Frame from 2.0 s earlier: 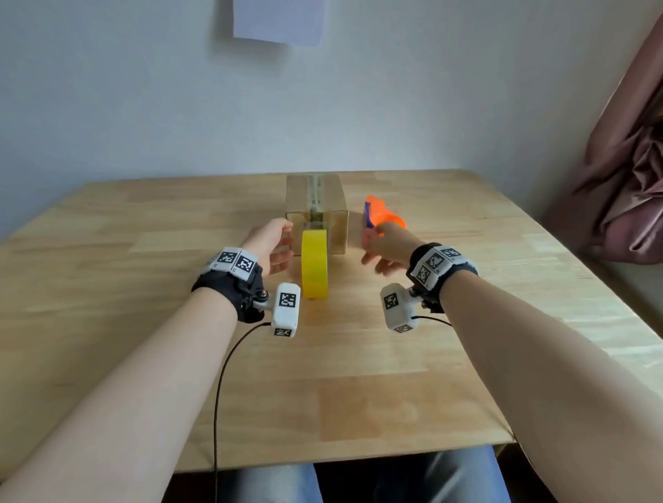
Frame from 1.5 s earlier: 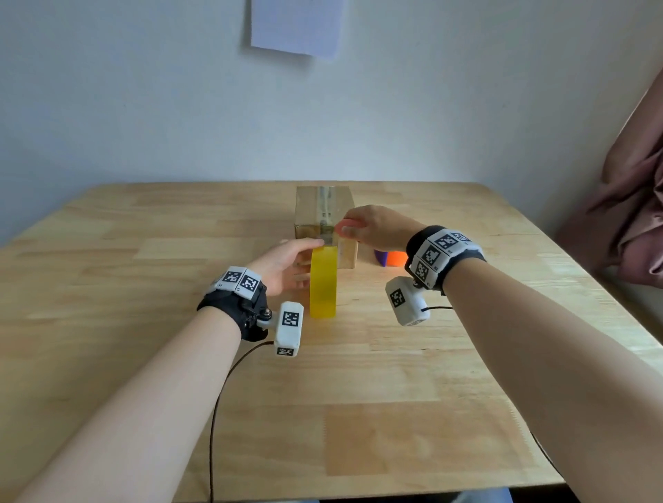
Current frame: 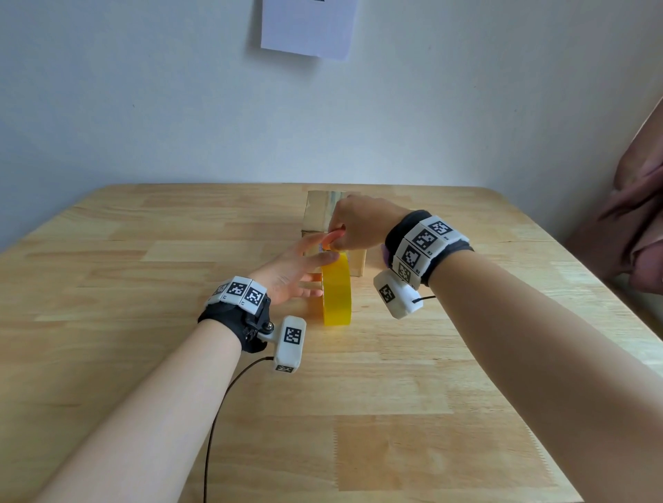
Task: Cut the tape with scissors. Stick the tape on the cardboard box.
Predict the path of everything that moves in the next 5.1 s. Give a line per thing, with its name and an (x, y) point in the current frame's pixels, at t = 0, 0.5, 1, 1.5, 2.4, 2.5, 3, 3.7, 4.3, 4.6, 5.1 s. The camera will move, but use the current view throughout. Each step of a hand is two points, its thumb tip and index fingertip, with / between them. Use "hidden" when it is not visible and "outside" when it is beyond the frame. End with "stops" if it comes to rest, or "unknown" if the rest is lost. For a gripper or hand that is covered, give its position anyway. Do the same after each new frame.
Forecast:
yellow tape roll: (337, 289) (335, 289) (337, 291) (337, 292) (336, 293) (336, 293) (335, 293) (353, 304) (470, 275) (455, 293) (478, 283)
small pink cutter: (334, 238) (340, 239) (347, 233) (353, 238) (384, 249) (382, 248) (398, 294) stops
left hand: (344, 255)/(334, 238) (344, 259)/(335, 240) (345, 261)/(335, 241) (343, 263)/(336, 239) (344, 264)/(337, 232) (344, 264)/(337, 233) (341, 264)/(337, 252) (341, 240)/(345, 254) (337, 251)/(340, 256) (338, 253)/(339, 258) (336, 254)/(334, 262)
right hand: (327, 239)/(333, 245) (333, 242)/(345, 247) (342, 237)/(345, 242) (346, 244)/(358, 248) (382, 253)/(386, 255) (382, 254)/(389, 258) (385, 294)/(412, 304) (355, 273)/(359, 289) (456, 246)/(471, 254) (443, 274)/(459, 279) (357, 214)/(355, 216)

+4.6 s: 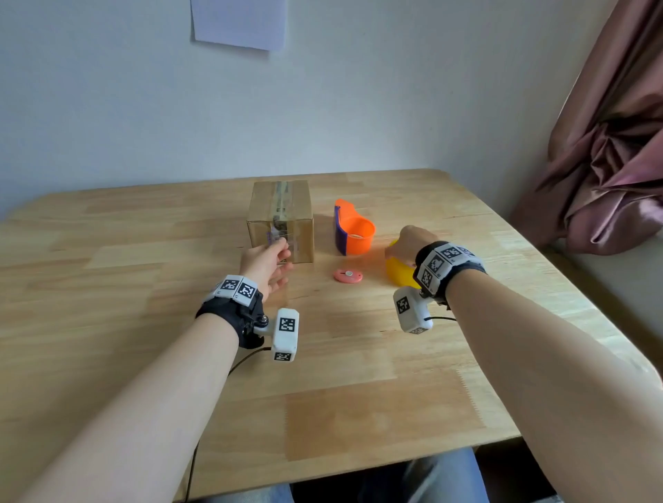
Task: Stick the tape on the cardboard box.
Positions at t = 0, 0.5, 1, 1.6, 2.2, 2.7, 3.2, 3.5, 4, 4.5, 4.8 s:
yellow tape roll: (401, 269) (421, 257) stops
left hand: (285, 241)/(288, 246) (283, 242)/(283, 250) (283, 239)/(284, 244) (282, 245)/(282, 252) (260, 207)/(256, 221) (261, 214)/(258, 223) (265, 212)/(260, 223) (264, 212)/(262, 224) (265, 214)/(260, 224) (267, 214)/(258, 237) (279, 218)/(241, 242)
right hand: (388, 252)/(403, 256) (298, 201)/(298, 203) (275, 221)/(274, 214) (270, 232)/(279, 223) (278, 251)/(282, 213) (288, 247)/(286, 214) (269, 245)/(284, 212) (265, 242)/(283, 211) (279, 242)/(285, 214) (292, 232)/(284, 206) (354, 216)/(350, 211)

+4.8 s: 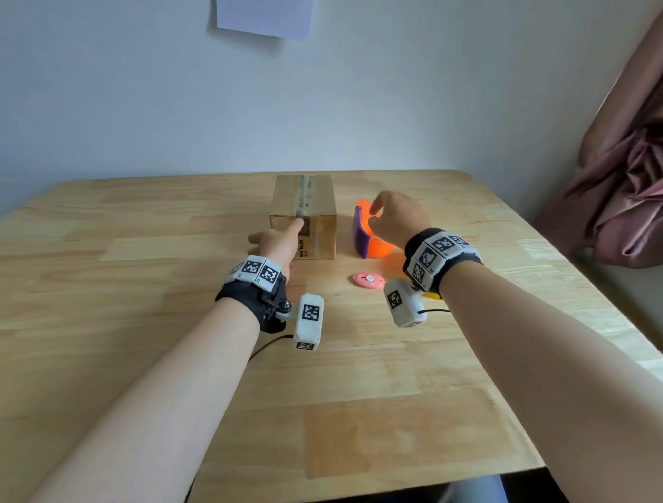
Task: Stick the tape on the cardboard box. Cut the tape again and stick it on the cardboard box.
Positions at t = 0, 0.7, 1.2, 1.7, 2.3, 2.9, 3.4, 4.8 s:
yellow tape roll: (432, 294) (412, 260) (308, 265) (305, 271) (307, 276) (314, 277) stops
left hand: (300, 217)/(258, 239) (347, 238)/(349, 250) (311, 261)/(316, 258) (308, 277)/(315, 266) (318, 256)/(317, 259) (337, 266)/(327, 261) (340, 266)/(329, 263) (345, 267)/(324, 260)
right hand: (378, 218)/(373, 212) (397, 229)/(389, 218) (312, 255)/(305, 225) (308, 252)/(298, 232) (316, 238)/(314, 238) (325, 246)/(329, 245) (333, 250)/(337, 254) (335, 246)/(339, 248)

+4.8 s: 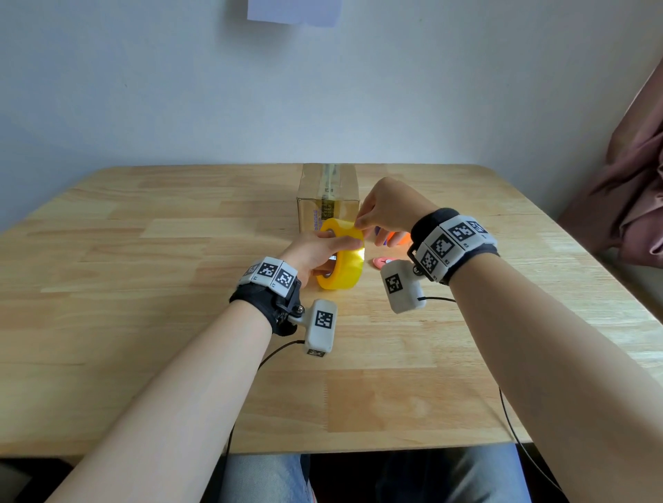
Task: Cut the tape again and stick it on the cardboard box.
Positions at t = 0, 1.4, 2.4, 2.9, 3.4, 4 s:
yellow tape roll: (341, 255) (344, 253) (353, 256) (355, 259) (350, 262) (358, 263)
left hand: (367, 245)/(347, 242) (366, 239)/(347, 238) (366, 232)/(356, 241) (367, 226)/(351, 236) (355, 226)/(351, 241) (362, 228)/(343, 232)
right hand: (358, 226)/(362, 229) (362, 223)/(370, 226) (365, 217)/(368, 220) (359, 213)/(359, 214) (349, 203)/(358, 205) (361, 203)/(364, 205)

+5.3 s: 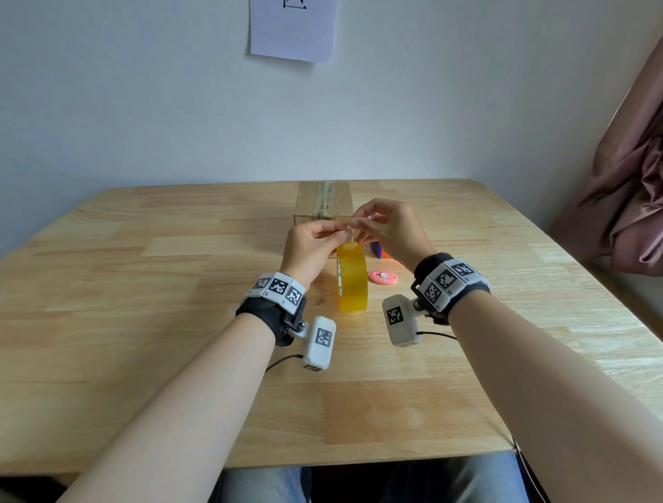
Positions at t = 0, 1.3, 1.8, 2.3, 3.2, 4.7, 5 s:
yellow tape roll: (352, 277) (353, 277) (353, 277) (354, 276) (354, 280) (443, 264) (438, 276)
left hand: (348, 234)/(346, 227) (349, 229)/(347, 228) (340, 225)/(346, 226) (342, 229)/(343, 230) (341, 253)/(341, 254) (365, 240)/(372, 233) (359, 240)/(365, 234)
right hand: (351, 222)/(355, 226) (346, 236)/(345, 233) (346, 230)/(347, 234) (345, 229)/(346, 235) (341, 233)/(347, 239) (422, 256)/(431, 232) (414, 272)/(431, 247)

